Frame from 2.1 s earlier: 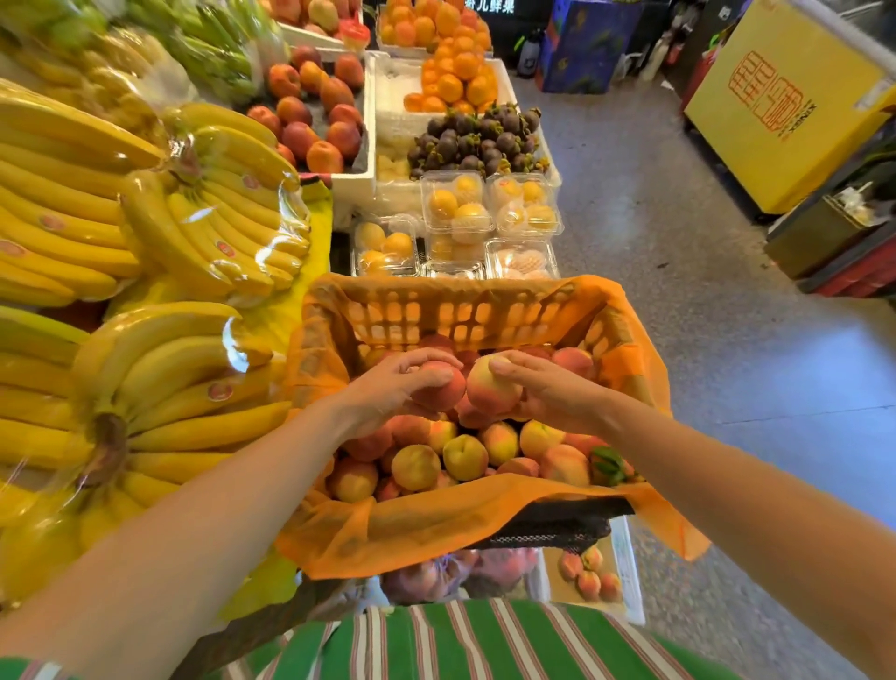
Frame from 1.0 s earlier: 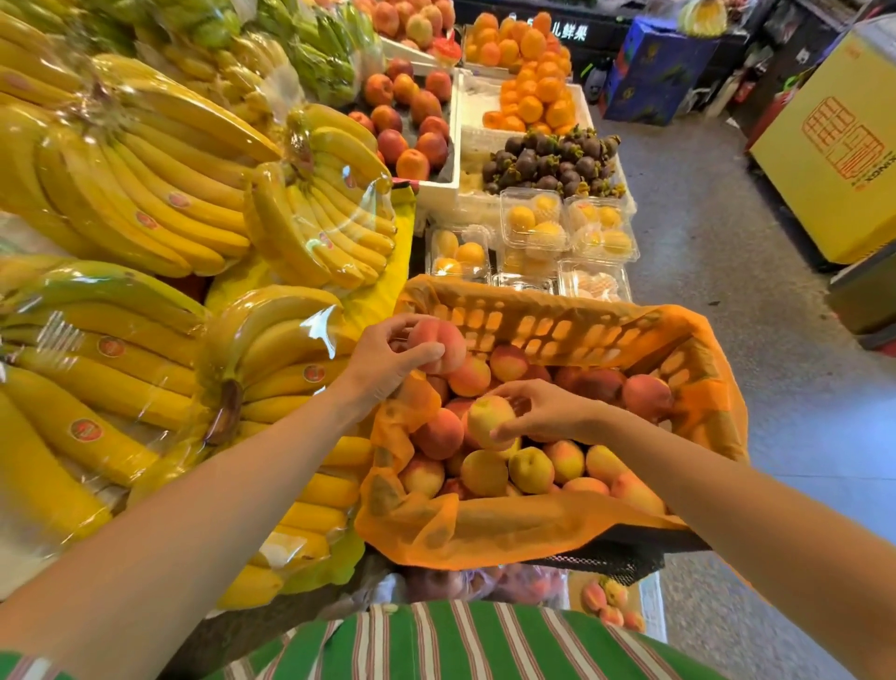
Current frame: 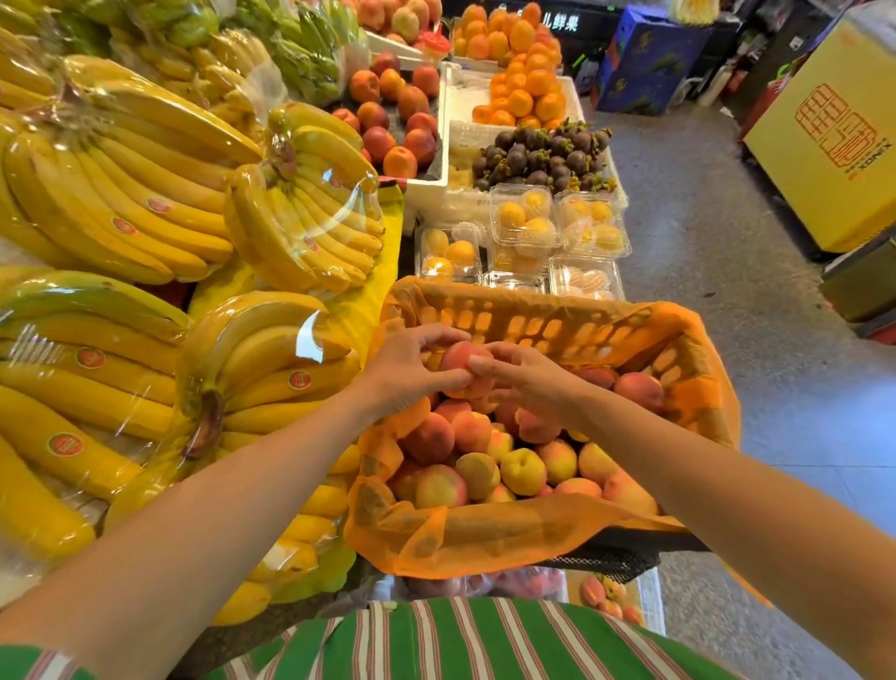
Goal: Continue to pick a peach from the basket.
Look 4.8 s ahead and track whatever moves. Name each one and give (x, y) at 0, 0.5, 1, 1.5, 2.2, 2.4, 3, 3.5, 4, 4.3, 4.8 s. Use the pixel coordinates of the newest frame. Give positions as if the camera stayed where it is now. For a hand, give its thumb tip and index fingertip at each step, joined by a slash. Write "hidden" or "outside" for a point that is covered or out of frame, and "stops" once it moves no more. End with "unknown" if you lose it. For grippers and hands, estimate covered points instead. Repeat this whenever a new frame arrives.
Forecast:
red peach: (468, 367) (446, 387) (435, 363) (422, 362) stops
dark pink peach: hidden hidden hidden hidden (566, 402) (570, 404) (575, 356) (571, 394) (506, 448) (495, 440) (527, 405)
yellow-green peach: (587, 416) (587, 416) (587, 416) (587, 416) (581, 419) (577, 424) (583, 385) (577, 401) (518, 482) (519, 491) (519, 491)
left hand: (475, 375)/(472, 342) (421, 357)/(425, 318) (414, 350)/(423, 316) (410, 348)/(413, 307) (546, 430)/(554, 396) (549, 442)/(558, 397) (545, 388)/(541, 362) (542, 381)/(544, 388) (501, 422)/(499, 405) (504, 421)/(495, 407) (486, 359)/(482, 359)
right hand: (472, 362)/(461, 358) (432, 395)/(448, 368) (425, 365)/(441, 343) (427, 350)/(433, 348) (579, 432)/(573, 393) (576, 431)/(578, 397) (584, 376)/(577, 375) (584, 383)/(558, 391) (513, 493)/(504, 462) (517, 444)/(516, 455) (511, 401)/(507, 390)

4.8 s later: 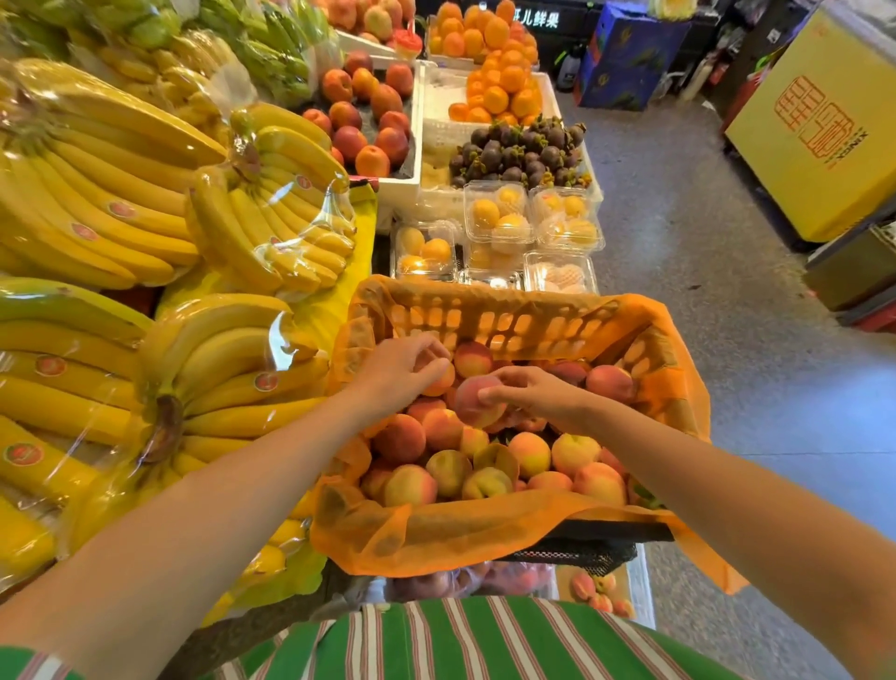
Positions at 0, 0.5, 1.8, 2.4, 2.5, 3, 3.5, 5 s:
red and yellow peach: (609, 384) (609, 384) (598, 388) (538, 388) (530, 387) (466, 379) (439, 441) (376, 414)
dark pink peach: hidden hidden hidden hidden hidden (550, 391) (514, 415) (430, 391)
left hand: (450, 356)/(447, 356) (400, 370)/(405, 351) (495, 394)/(503, 381) (550, 417)/(558, 361) (546, 409)/(551, 362) (482, 383)/(473, 364) (439, 463)/(459, 417) (398, 427)/(396, 407)
right hand: (477, 396)/(475, 386) (482, 409)/(483, 394) (601, 392)/(595, 365) (552, 367)/(535, 388) (542, 364)/(528, 392) (534, 407)/(548, 376) (503, 421)/(506, 392) (423, 402)/(427, 365)

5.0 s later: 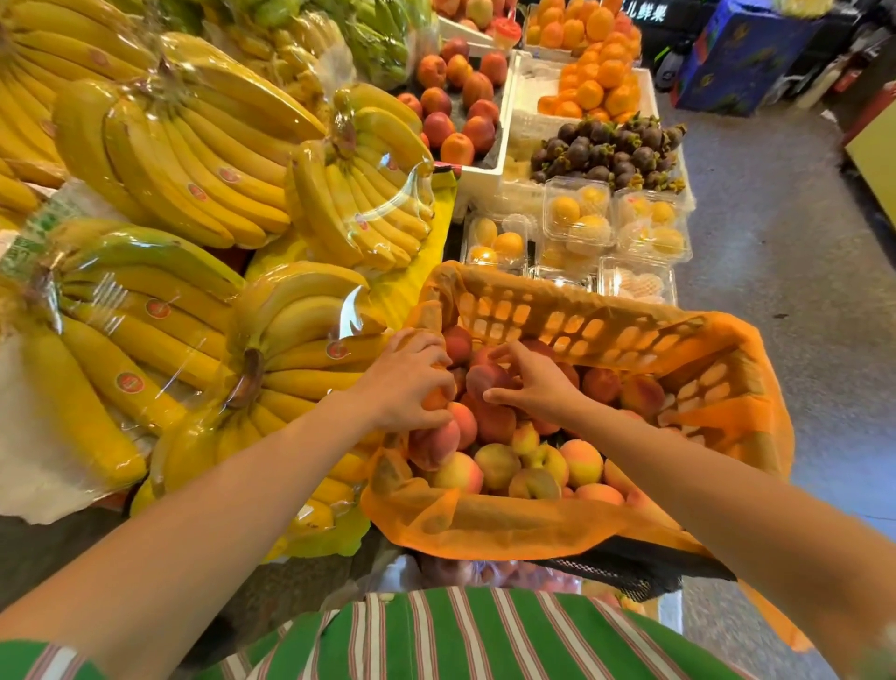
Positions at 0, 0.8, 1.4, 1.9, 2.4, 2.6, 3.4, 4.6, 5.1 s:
red and yellow peach: (434, 397) (463, 384) stops
dark pink peach: (487, 383) (525, 396) (525, 396) (525, 396) (525, 396) (525, 396) (525, 396) (525, 396) hidden
pale yellow and pink peach: hidden (655, 504) (578, 407) (495, 339) (483, 331) stops
pink-red and yellow peach: hidden hidden hidden hidden hidden hidden hidden (670, 473) (646, 442)
left hand: (456, 412)/(455, 393) (547, 493)/(568, 476) (490, 351)/(501, 339) (455, 345)/(465, 312) (491, 364)/(494, 358) (546, 427)/(548, 420) (627, 478)/(644, 460) (673, 494)/(701, 461) (643, 461)/(669, 429)
right hand: (482, 393)/(490, 357) (662, 521)/(622, 488) (575, 417)/(568, 385) (485, 336)/(520, 326) (552, 395)/(548, 392) (637, 466)/(624, 448) (741, 546)/(675, 493) (734, 543)/(678, 487) (733, 551)/(673, 495)

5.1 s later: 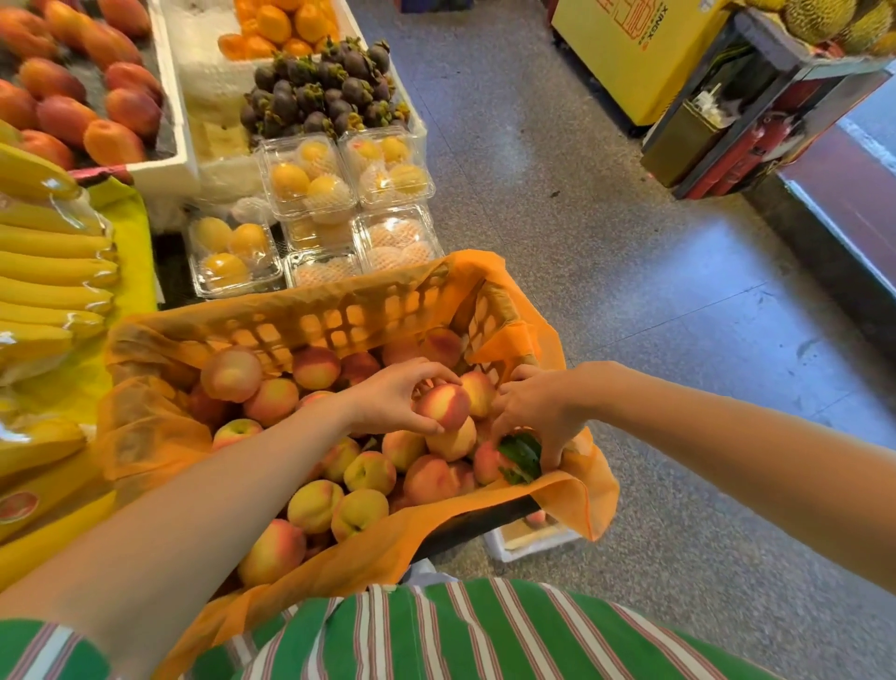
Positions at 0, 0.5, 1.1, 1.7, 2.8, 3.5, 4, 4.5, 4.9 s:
peach with green leaves: (518, 456) (465, 409) (406, 355) (370, 374) (378, 373) stops
pink-red and yellow peach: (444, 407) (389, 399) (300, 397) (319, 402) (307, 425) hidden hidden hidden hidden
orange-pink peach: hidden hidden hidden hidden (363, 431) (299, 471) (367, 428) stops
red peach: hidden hidden hidden hidden hidden hidden (430, 383) (418, 401) (418, 393)
left hand: (445, 429)/(459, 382) (391, 409)/(404, 379) (320, 403)/(313, 370) (334, 404)/(316, 371) (284, 444)/(288, 424) (222, 453)/(241, 424) (338, 453)/(352, 397) (351, 523)/(373, 441) (351, 449)/(344, 417)
right hand: (537, 472)/(484, 442) (467, 435)/(446, 384) (380, 360)/(415, 328) (356, 389)/(351, 336) (347, 441)/(337, 417) (281, 508)/(266, 460) (429, 399)/(416, 357) (418, 428)/(388, 402) (396, 404)/(380, 374)

